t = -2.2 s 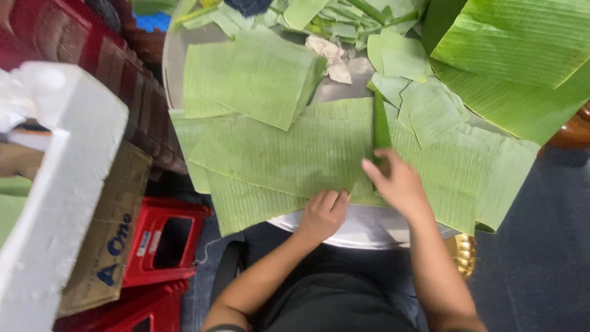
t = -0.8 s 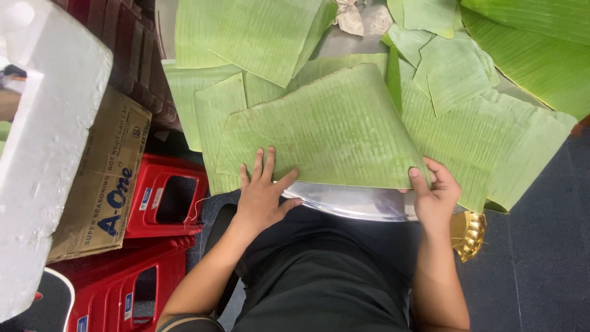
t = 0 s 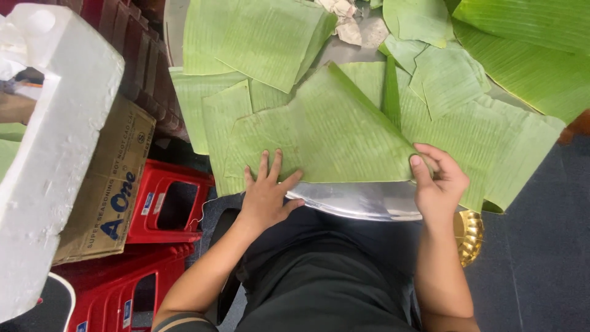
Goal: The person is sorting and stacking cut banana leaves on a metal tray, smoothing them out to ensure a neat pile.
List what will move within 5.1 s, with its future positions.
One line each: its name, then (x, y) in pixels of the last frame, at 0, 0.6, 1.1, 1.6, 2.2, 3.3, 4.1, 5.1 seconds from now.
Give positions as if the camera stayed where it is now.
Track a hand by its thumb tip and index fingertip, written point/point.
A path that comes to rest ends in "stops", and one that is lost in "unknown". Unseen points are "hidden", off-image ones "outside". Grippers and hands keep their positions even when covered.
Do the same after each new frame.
wide tapered banana leaf piece: (343, 129) (348, 122) (357, 138) outside (278, 45) stops
small banana leaf scrap: hidden hidden (260, 145) (260, 145) (280, 143) (312, 152) (311, 149) (434, 37)
banana leaf piece with curled edge: (367, 81) (367, 81) (367, 81) (367, 81) (367, 81) (367, 81) (367, 81) (334, 110)
narrow banana leaf strip: (224, 129) (224, 129) (224, 129) (224, 129) (224, 129) (224, 129) (224, 129) (239, 119)
left hand: (304, 203)/(301, 174) (305, 202)/(303, 172) (305, 202)/(303, 170) (297, 188)/(297, 162) (297, 181)/(302, 166) (313, 153)/(299, 129) (315, 151)/(314, 121) (277, 185)/(270, 151)
right hand: (415, 156)/(420, 143) (424, 156)/(425, 145) (460, 158)/(458, 148) (463, 10)/outside (311, 133)/(308, 136) (329, 167)/(329, 131) (331, 156)/(329, 123) (366, 168)/(375, 134)

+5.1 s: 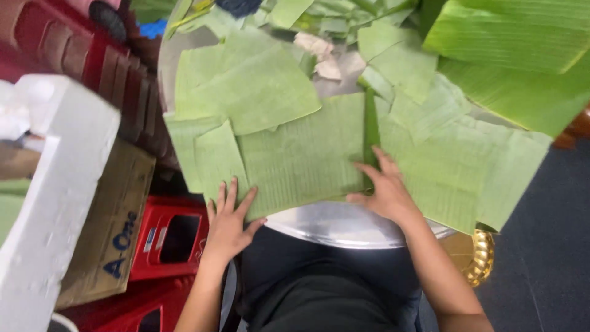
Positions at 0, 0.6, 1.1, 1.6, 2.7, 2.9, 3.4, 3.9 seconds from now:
banana leaf piece with curled edge: (304, 155) (313, 157) (310, 151) (310, 152) (329, 144) (322, 155) stops
narrow banana leaf strip: (221, 166) (226, 172) (226, 165) (188, 190) (243, 173) (243, 172) (248, 164) (245, 166)
left hand: (264, 221)/(256, 188) (212, 193)/(192, 181) (213, 186)/(215, 186) (190, 205)/(189, 209) (289, 192)/(286, 164) (290, 193)/(288, 165) (295, 199)/(302, 183) (300, 207)/(309, 184)
right hand: (349, 199)/(355, 166) (398, 180)/(405, 151) (289, 201)/(289, 172) (287, 204)/(290, 172) (314, 171)/(309, 166) (309, 191)/(302, 180) (281, 241)/(288, 245) (324, 238)/(327, 242)

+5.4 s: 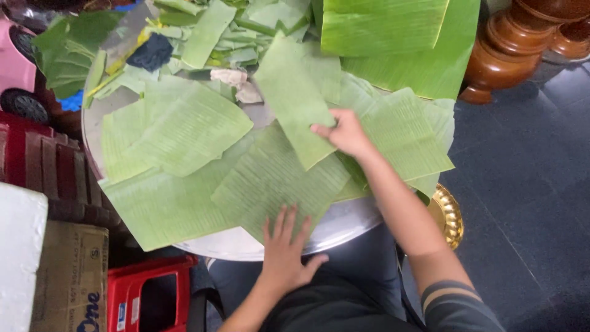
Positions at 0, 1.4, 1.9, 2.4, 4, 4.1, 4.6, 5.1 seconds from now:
banana leaf piece with curled edge: (281, 180) (291, 185) (294, 175) (295, 167) (313, 180) stops
narrow banana leaf strip: (295, 100) (313, 82) stops
long banana leaf sheet: (401, 138) (403, 138) (413, 197) (419, 191) (410, 143) (379, 135) (403, 135) (399, 115)
left hand: (328, 257)/(311, 217) (275, 264)/(271, 241) unknown
right hand: (312, 127)/(311, 121) (366, 174)/(354, 171) (368, 251)/(372, 222) (391, 226)/(393, 223) unknown

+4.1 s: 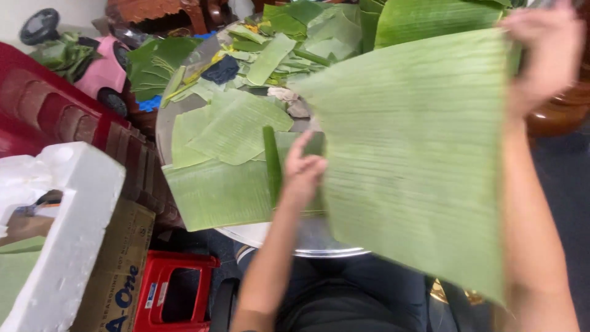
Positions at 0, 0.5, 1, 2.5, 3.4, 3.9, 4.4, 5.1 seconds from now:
long banana leaf sheet: (415, 152) (438, 158) (432, 135) (424, 141) (426, 140) (486, 157) (508, 219) (359, 204)
rectangular banana leaf piece: hidden (295, 165) (292, 150) (288, 144) (289, 142) (286, 146) (313, 159) (314, 135)
left hand: (325, 162)/(311, 136) (277, 136)/(280, 121) (348, 160)/(354, 149) (363, 154)/(362, 147) (346, 160)/(356, 153) (353, 164)/(356, 152) (363, 199)/(361, 204) (297, 175)/(289, 181)
right hand: (513, 27)/(510, 21) (354, 137)/(356, 139) (361, 150)/(367, 153) (431, 252)/(435, 256) (362, 159)/(363, 158) (495, 182)/(489, 183) outside/(589, 134) (269, 270)/(261, 265)

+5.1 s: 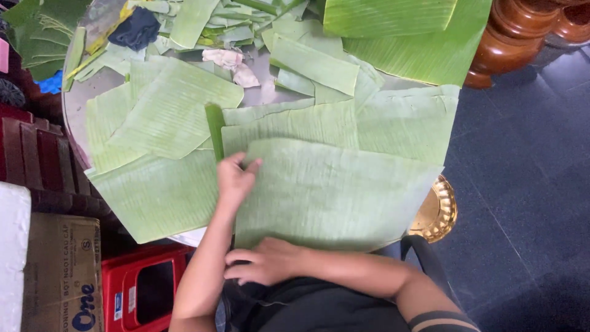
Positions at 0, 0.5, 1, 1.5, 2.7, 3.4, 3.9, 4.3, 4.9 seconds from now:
long banana leaf sheet: (332, 194) (320, 181) (326, 149) (354, 155) (346, 153) (334, 151) (336, 151) (338, 147) (349, 131)
long yellowish leaf rib fibre: hidden (384, 224) (423, 172) (461, 214) hidden hidden hidden hidden hidden
left hand: (258, 159)/(249, 168) (202, 147)/(201, 150) (193, 136)/(189, 140) (275, 202)/(272, 169) (264, 179)/(253, 158) (203, 167)/(195, 152) (308, 225)/(310, 204) (298, 224)/(302, 202) (300, 223)/(305, 200)
right hand: (242, 278)/(232, 275) (385, 227)/(389, 228) (436, 160)/(466, 149) (498, 208)/(490, 215) (468, 227)/(473, 226) (426, 155)/(428, 169) (422, 152)/(417, 170) (388, 153)/(391, 153) (366, 175)/(371, 168)

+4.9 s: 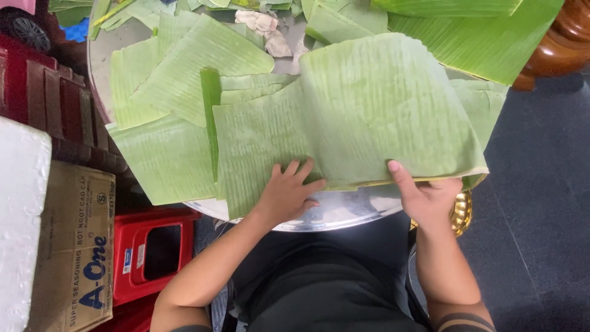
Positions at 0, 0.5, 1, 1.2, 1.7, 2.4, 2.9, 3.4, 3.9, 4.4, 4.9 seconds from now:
long banana leaf sheet: (383, 115) (429, 93) (426, 100) (420, 113) (420, 113) (420, 113) (420, 113) (420, 113) (420, 113) (420, 113) (423, 123)
square banana leaf piece: (260, 148) (270, 143) (270, 137) (266, 131) (259, 125) (251, 134) (258, 131) (253, 130) (256, 130) stops
thin pale leaf fibre: hidden (261, 235) (261, 235) (261, 235) hidden hidden hidden (268, 224) (338, 214) (406, 224) (393, 217)
left hand: (316, 205)/(323, 183) (311, 150)/(309, 125) (311, 146)/(306, 119) (302, 137)/(300, 114) (321, 156)/(328, 141) (328, 164)/(333, 133) (335, 157)/(337, 143) (334, 166)/(337, 144) (335, 171)/(334, 154) (335, 184)/(344, 146) (370, 120)/(347, 97)
right hand: (397, 165)/(405, 157) (457, 148)/(458, 152) (456, 135)/(444, 151) (410, 159)/(411, 175) (263, 212)/(268, 213) (271, 218)/(278, 220) (259, 223)/(261, 224) (265, 221)/(266, 224) (345, 227)/(343, 227) (419, 231)/(416, 231) (398, 214)/(400, 206)

